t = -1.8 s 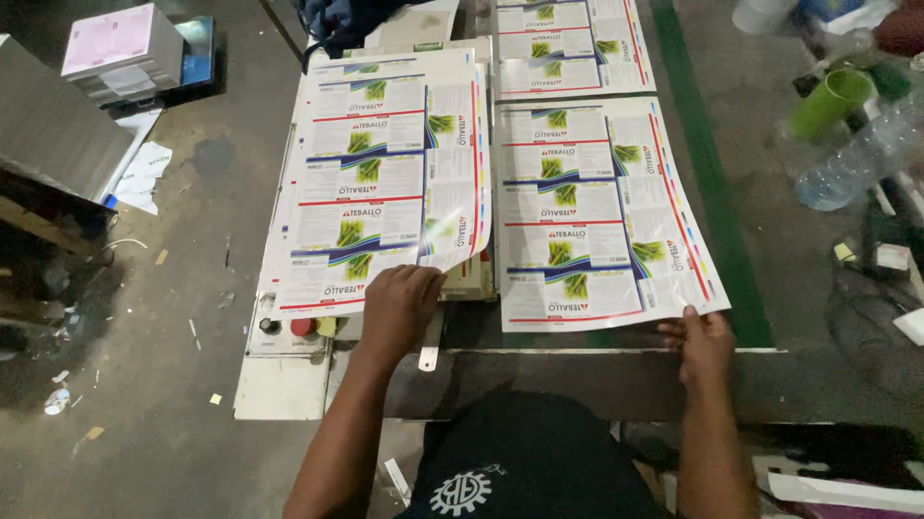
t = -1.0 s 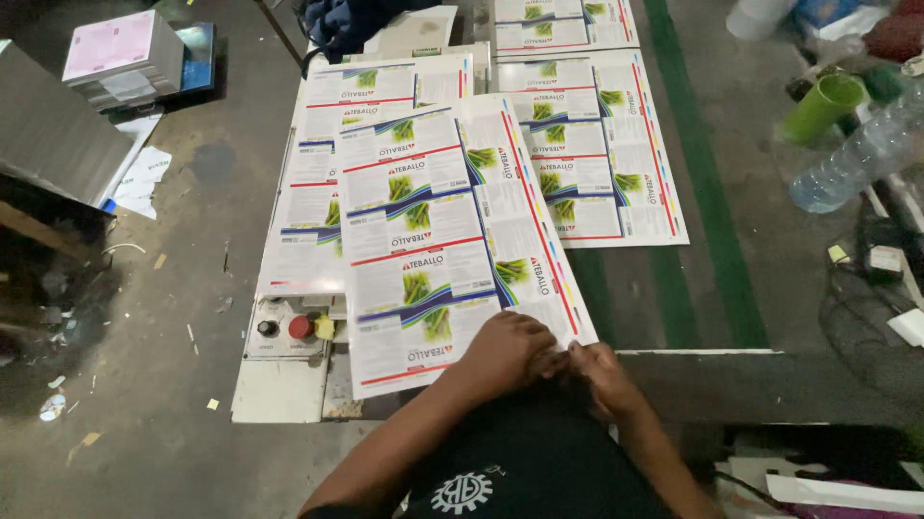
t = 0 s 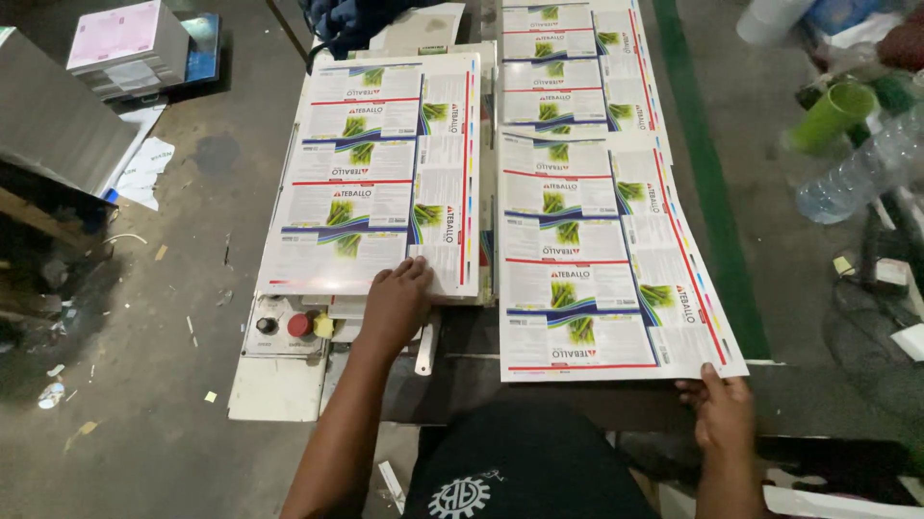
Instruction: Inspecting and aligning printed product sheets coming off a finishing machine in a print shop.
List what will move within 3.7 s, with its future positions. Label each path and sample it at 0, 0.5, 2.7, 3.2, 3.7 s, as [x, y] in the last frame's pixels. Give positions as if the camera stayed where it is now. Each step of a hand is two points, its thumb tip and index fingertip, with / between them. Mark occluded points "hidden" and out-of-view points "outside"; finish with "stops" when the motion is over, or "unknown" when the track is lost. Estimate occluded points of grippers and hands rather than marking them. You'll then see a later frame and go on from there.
printed label sheet: [609, 254] [609, 260] [523, 128] stops
printed label sheet: [375, 173] [383, 178] hidden hidden [585, 245]
printed label sheet: hidden hidden [403, 180] [375, 200] [381, 181]
left hand: [430, 297]/[425, 274] [416, 268]/[415, 266] [455, 294]/[451, 287] [454, 264]/[452, 265] [441, 291]/[439, 289]

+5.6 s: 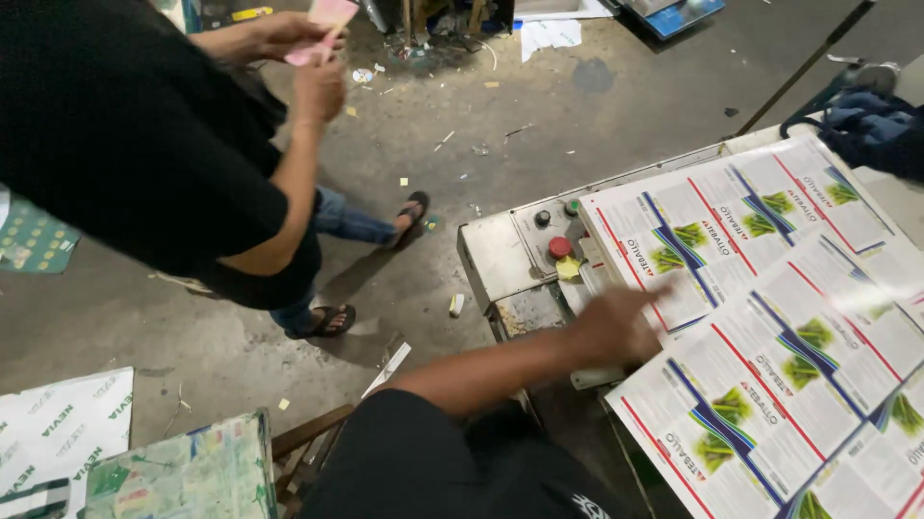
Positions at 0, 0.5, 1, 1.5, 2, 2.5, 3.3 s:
printed label sheet: [729, 223] [729, 223] [729, 223] [759, 255] [784, 242] [771, 373] outside
printed label sheet: hidden hidden hidden hidden hidden [748, 196] [778, 252]
left hand: [658, 335]/[669, 287] [496, 278]/[501, 256] [639, 363]/[663, 347] [660, 347]/[660, 348] [710, 322]/[720, 314] [675, 516]/[680, 501] [657, 350]/[660, 350]

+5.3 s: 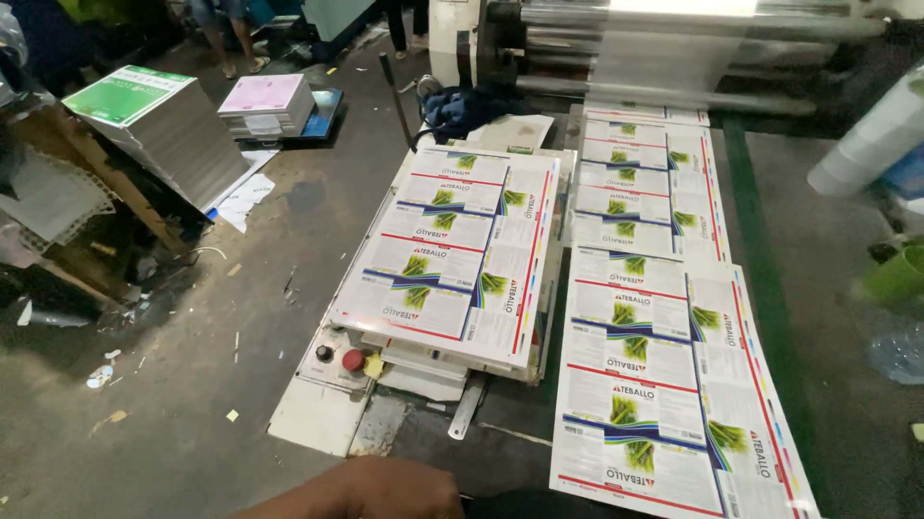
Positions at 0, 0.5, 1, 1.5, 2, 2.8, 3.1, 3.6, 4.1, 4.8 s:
printed label sheet: hidden [677, 335] [682, 278] [715, 142] [715, 142] [715, 142] [715, 142] [715, 142] [715, 142] hidden
printed label sheet: [450, 248] [450, 248] [450, 248] [450, 248] [466, 243] [627, 328] [699, 354] [686, 303] [694, 172] [694, 172]
printed label sheet: hidden hidden hidden hidden hidden [454, 241] [454, 241] [474, 240] [496, 264] [602, 339]

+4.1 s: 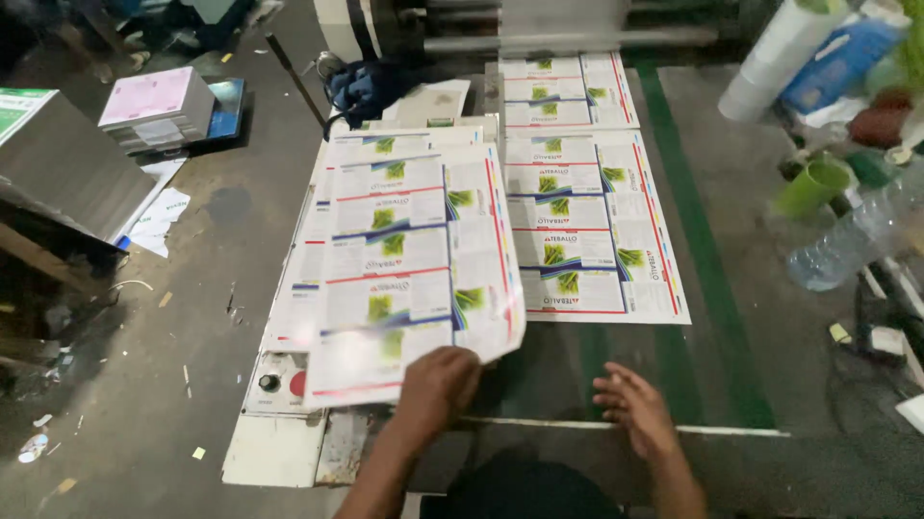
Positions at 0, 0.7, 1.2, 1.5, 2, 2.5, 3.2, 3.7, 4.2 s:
printed label sheet: [411, 267] [543, 315] [623, 332] [624, 322] [611, 277] [592, 152] stops
printed label sheet: hidden [381, 238] [381, 238] [381, 238] [398, 238] [452, 299] [563, 307] [630, 330] [620, 308]
printed label sheet: hidden hidden hidden hidden hidden [395, 224] [395, 224] [414, 236] [437, 242]
left hand: [476, 374]/[474, 367] [470, 364]/[465, 334] [442, 358]/[435, 335] [438, 350]/[433, 336] [419, 313]/[416, 309] [525, 396]/[517, 396] [455, 360]/[436, 314] [421, 328]/[423, 320] [445, 333]/[439, 333]
right hand: [616, 377]/[609, 367] [660, 391]/[659, 374] [727, 441]/[731, 431] [730, 440]/[733, 427] [689, 377]/[690, 369] [595, 408]/[589, 393] [675, 404]/[670, 395] [731, 448]/[727, 441] [712, 433]/[709, 425]

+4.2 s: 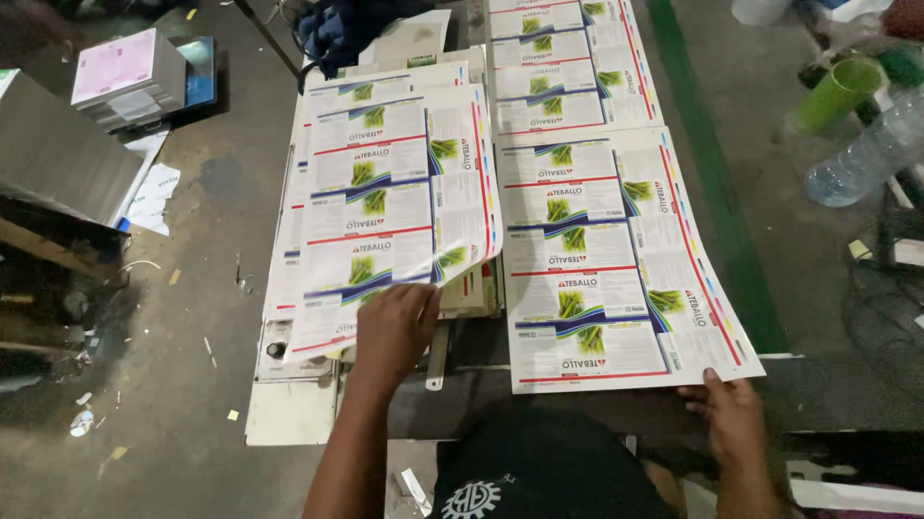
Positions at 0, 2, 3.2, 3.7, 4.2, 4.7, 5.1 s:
printed label sheet: [618, 257] [555, 22] [555, 22] [555, 22] hidden hidden hidden
printed label sheet: [393, 219] hidden [603, 203] [571, 166] stops
printed label sheet: hidden [372, 205] [389, 210] [466, 257] [541, 260] [606, 272] [618, 274]
printed label sheet: hidden hidden hidden [305, 210] [305, 210] [305, 210] [330, 193]
left hand: [437, 295]/[430, 296] [439, 311]/[427, 296] [442, 299]/[438, 296] [568, 370]/[560, 361] [480, 308]/[476, 286] [446, 311]/[436, 289] [426, 274]/[424, 270]

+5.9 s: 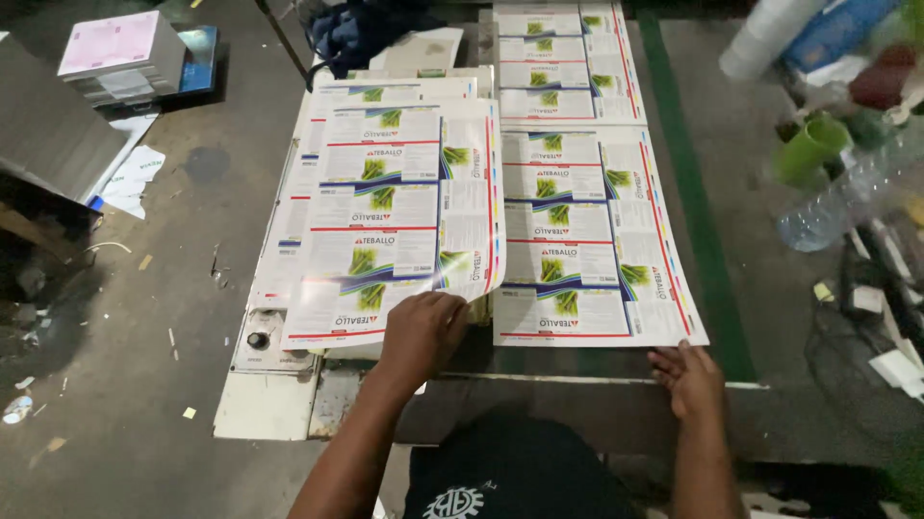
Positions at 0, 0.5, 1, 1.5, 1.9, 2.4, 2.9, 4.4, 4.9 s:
printed label sheet: [592, 235] [558, 104] [558, 104] [558, 104] [558, 104] [558, 104] [558, 104] hidden hidden
printed label sheet: [397, 223] [411, 263] [536, 257] [603, 292] [605, 287] [610, 254] [588, 92] stops
printed label sheet: hidden [283, 211] [283, 211] [283, 211] [341, 183] [405, 203] [425, 214] [628, 281] [609, 275]
printed label sheet: hidden hidden hidden hidden hidden hidden hidden [389, 185] [405, 205]
left hand: [465, 312]/[460, 309] [572, 384]/[557, 373] [487, 313]/[489, 297] [444, 317]/[437, 300] [415, 274]/[411, 276] [450, 300]/[442, 298] [467, 317]/[462, 314] [420, 282]/[417, 275] [447, 281]/[440, 283]
right hand: [682, 339]/[675, 335] [614, 367]/[607, 372] [704, 350]/[699, 332] [743, 395]/[743, 383] [737, 403]/[731, 393] [712, 372]/[711, 366] [669, 356]/[669, 344] [715, 398]/[712, 390] [700, 393]/[699, 384]

